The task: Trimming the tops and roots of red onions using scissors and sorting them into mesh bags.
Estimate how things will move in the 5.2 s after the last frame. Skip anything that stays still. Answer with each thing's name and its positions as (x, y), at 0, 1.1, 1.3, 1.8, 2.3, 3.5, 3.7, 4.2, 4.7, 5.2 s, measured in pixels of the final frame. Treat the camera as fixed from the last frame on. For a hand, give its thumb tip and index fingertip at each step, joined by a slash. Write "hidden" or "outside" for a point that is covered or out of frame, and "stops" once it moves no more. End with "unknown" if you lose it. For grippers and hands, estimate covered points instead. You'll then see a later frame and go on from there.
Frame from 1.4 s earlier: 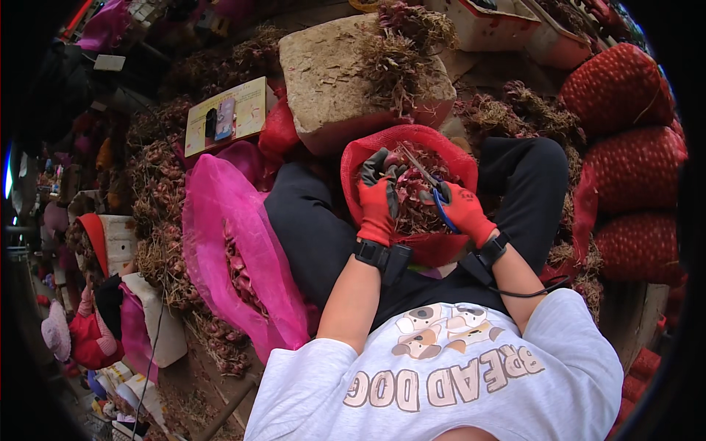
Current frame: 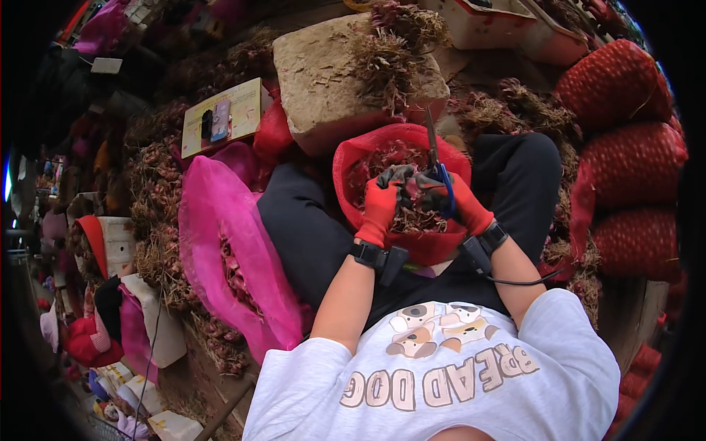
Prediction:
blue-handled scissors: (436, 163) (437, 164) (448, 157) (435, 165) (435, 160) (436, 109) (433, 104) (362, 89) (372, 66) (379, 63)
small red onion: (409, 182) (411, 181) (422, 183) (425, 186) (320, 197) hidden hidden hidden hidden hidden
red onion with dry roots: hidden hidden hidden hidden hidden hidden (363, 103) (334, 106) (349, 106) (309, 102)
bunch of untrimmed red onions: (386, 66) (386, 66) (386, 66) (386, 66) (386, 66) (386, 66) (386, 66) (361, 55) (369, 56) (378, 39)
left hand: (393, 181)/(403, 169) (401, 183)/(407, 179) (416, 190)/(422, 187) (419, 186)/(418, 174) (288, 208)/(287, 203) (397, 118)/(366, 118) (370, 102)/(366, 100) (345, 106)/(337, 101) (343, 96)/(350, 94) (308, 87)/(311, 87)
right hand: (427, 186)/(419, 180) (425, 184)/(421, 180) (439, 175)/(430, 176) (434, 173)/(428, 185) (431, 170)/(421, 175) (442, 126)/(453, 115) (442, 123)/(454, 113) (366, 100)/(378, 100) (366, 81)/(363, 81) (376, 75)/(390, 67)

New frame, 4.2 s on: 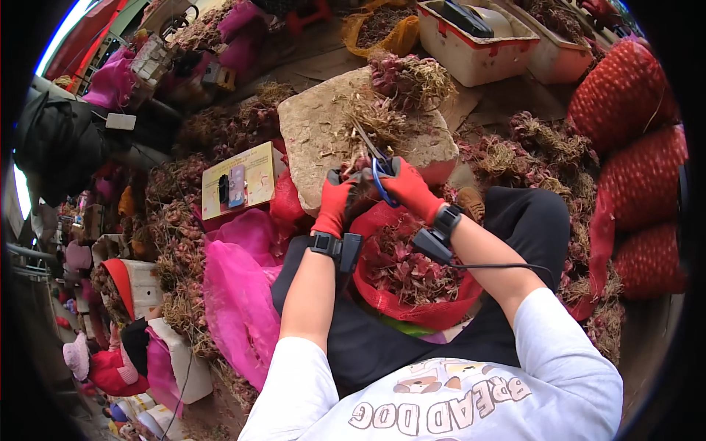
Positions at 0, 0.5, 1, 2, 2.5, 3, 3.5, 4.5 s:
blue-handled scissors: (377, 160) (386, 133) (395, 123) (430, 219) (481, 199) (462, 276) (470, 269) (449, 241)
red onion with dry roots: (353, 172) (367, 174) (326, 176) (412, 252) (401, 248) (404, 250) (409, 255) (420, 248)
bunch of untrimmed red onions: (375, 121) (383, 120) (392, 96) (392, 116) stops
left hand: (364, 171)/(356, 166) (360, 164)/(368, 161) (324, 160)/(328, 159) (416, 260)/(415, 246) (405, 256)/(404, 245) (411, 257)/(405, 248) (415, 268)/(413, 254) (412, 248)/(418, 238)
right hand: (381, 173)/(395, 169) (381, 150)/(379, 149) (392, 138)/(407, 126) (425, 239)/(423, 236) (477, 213)/(471, 213) (463, 289)/(467, 296) (469, 286)/(472, 288) (446, 259)/(443, 257)

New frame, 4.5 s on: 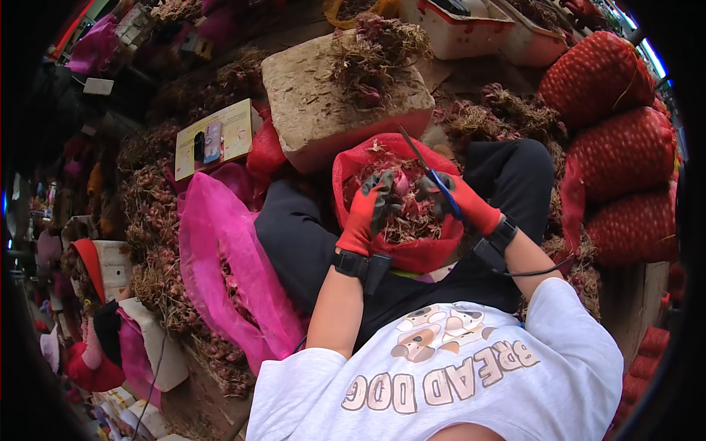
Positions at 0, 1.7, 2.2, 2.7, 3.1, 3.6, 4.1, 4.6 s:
blue-handled scissors: (428, 171) (422, 163) (405, 167) (411, 163) (418, 162) (412, 168) (424, 168) (448, 189)
red onion with dry roots: (398, 184) (388, 185) (389, 185) (393, 187) (393, 182) (391, 194) (372, 173) (381, 174)
left hand: (390, 182)/(395, 177) (381, 182)/(392, 168) (380, 184)/(395, 177) (377, 181)/(394, 173) (383, 181)/(386, 170) (377, 182)/(381, 172) (371, 175)/(373, 165) (382, 179)/(383, 163)
right hand: (426, 188)/(423, 189) (414, 173)/(409, 170) (402, 187)/(398, 174) (408, 177)/(410, 171) (407, 174)/(401, 169) (401, 181)/(393, 176) (423, 188)/(427, 175) (457, 209)/(464, 192)

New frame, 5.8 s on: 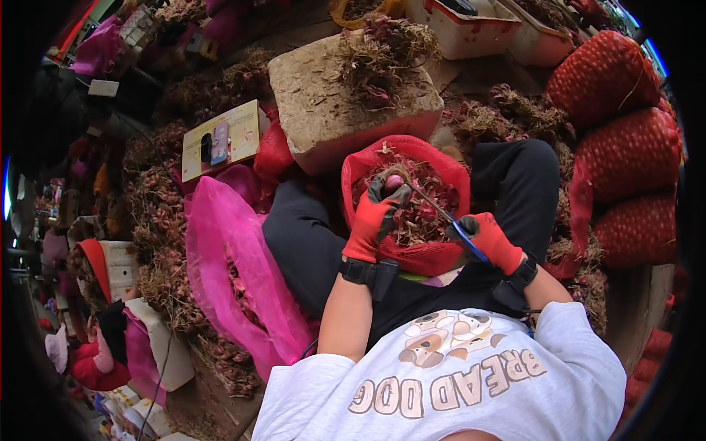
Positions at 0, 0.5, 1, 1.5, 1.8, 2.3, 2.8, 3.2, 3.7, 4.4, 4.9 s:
blue-handled scissors: (451, 222) (446, 211) (443, 216) (445, 220) (452, 211) (432, 173) (440, 162) (445, 197) (438, 207) stops
red onion with dry roots: (394, 182) (389, 181) (394, 184) (400, 191) (387, 188) (401, 197) (399, 192) (373, 189) (388, 197) stops
left hand: (400, 189)/(396, 174) (397, 199)/(388, 172) (400, 205)/(386, 178) (411, 202)/(396, 169) (400, 196)/(387, 166) (393, 189)/(381, 168) (401, 188)/(401, 180) (358, 175)/(373, 172) (378, 179)/(396, 182) (378, 179)/(391, 184) (384, 180)/(389, 190)
right hand: (449, 235)/(457, 237) (446, 234)/(454, 226) (444, 234)/(446, 230) (442, 234)/(448, 232) (446, 224)/(446, 224) (423, 194)/(415, 194) (425, 185)/(424, 185) (447, 215)/(455, 204) (451, 224)/(455, 209) (445, 224)/(450, 214) (447, 225)/(453, 205)

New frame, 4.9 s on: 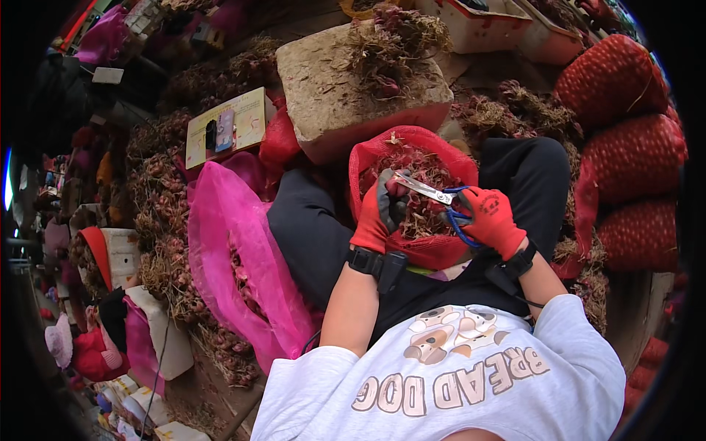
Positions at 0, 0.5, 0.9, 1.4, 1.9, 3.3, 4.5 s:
blue-handled scissors: (445, 198) (453, 199) (454, 201) (431, 168) (434, 157) (445, 150) (428, 171)
red onion with dry roots: (397, 186) (396, 176) (399, 175) (409, 184) (417, 172) (424, 170) (417, 192)
left hand: (392, 171)/(397, 180) (375, 162)/(387, 158) (381, 165)/(390, 161) (395, 174)/(400, 165) (413, 176)/(417, 167) (408, 174)/(416, 166) (415, 209)/(414, 189)
right hand: (454, 218)/(461, 198) (448, 220)/(462, 211) (451, 216)/(454, 209) (427, 188)/(421, 187) (432, 166)/(421, 173) (443, 160)/(431, 155) (423, 187)/(424, 189)

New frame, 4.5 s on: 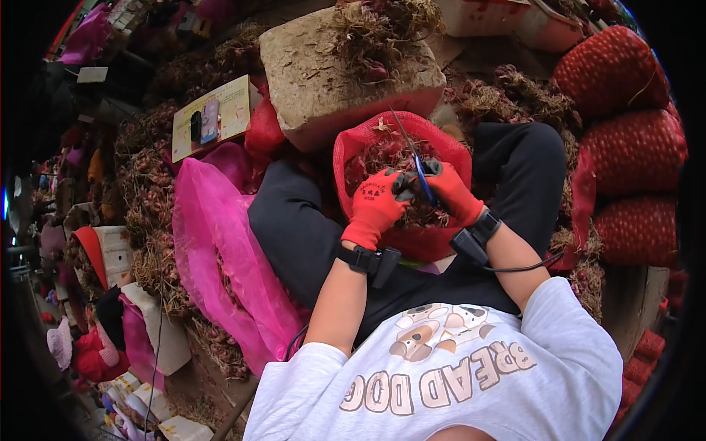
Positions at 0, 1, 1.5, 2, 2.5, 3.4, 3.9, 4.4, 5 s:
blue-handled scissors: (418, 160) (428, 149) (417, 148) (400, 164) (421, 150) (410, 161) (406, 166) (428, 151) (417, 169)
red onion with dry roots: (406, 182) (408, 167) (401, 165) (396, 177) (395, 165) (398, 173) (396, 173) (401, 177) (375, 165)
left hand: (404, 200)/(403, 179) (406, 177)/(402, 158) (403, 170)/(406, 164) (401, 182)/(410, 173) (387, 164)/(396, 160) (400, 176)/(404, 164) (387, 175)/(400, 170) (401, 180)/(404, 167) (376, 168)/(375, 145)
right hand: (413, 177)/(413, 179) (421, 157)/(411, 150) (416, 170)/(416, 156) (415, 179)/(411, 165) (413, 168)/(413, 157) (412, 174)/(415, 166) (407, 180)/(406, 168) (417, 166)/(416, 157) (425, 191)/(430, 166)

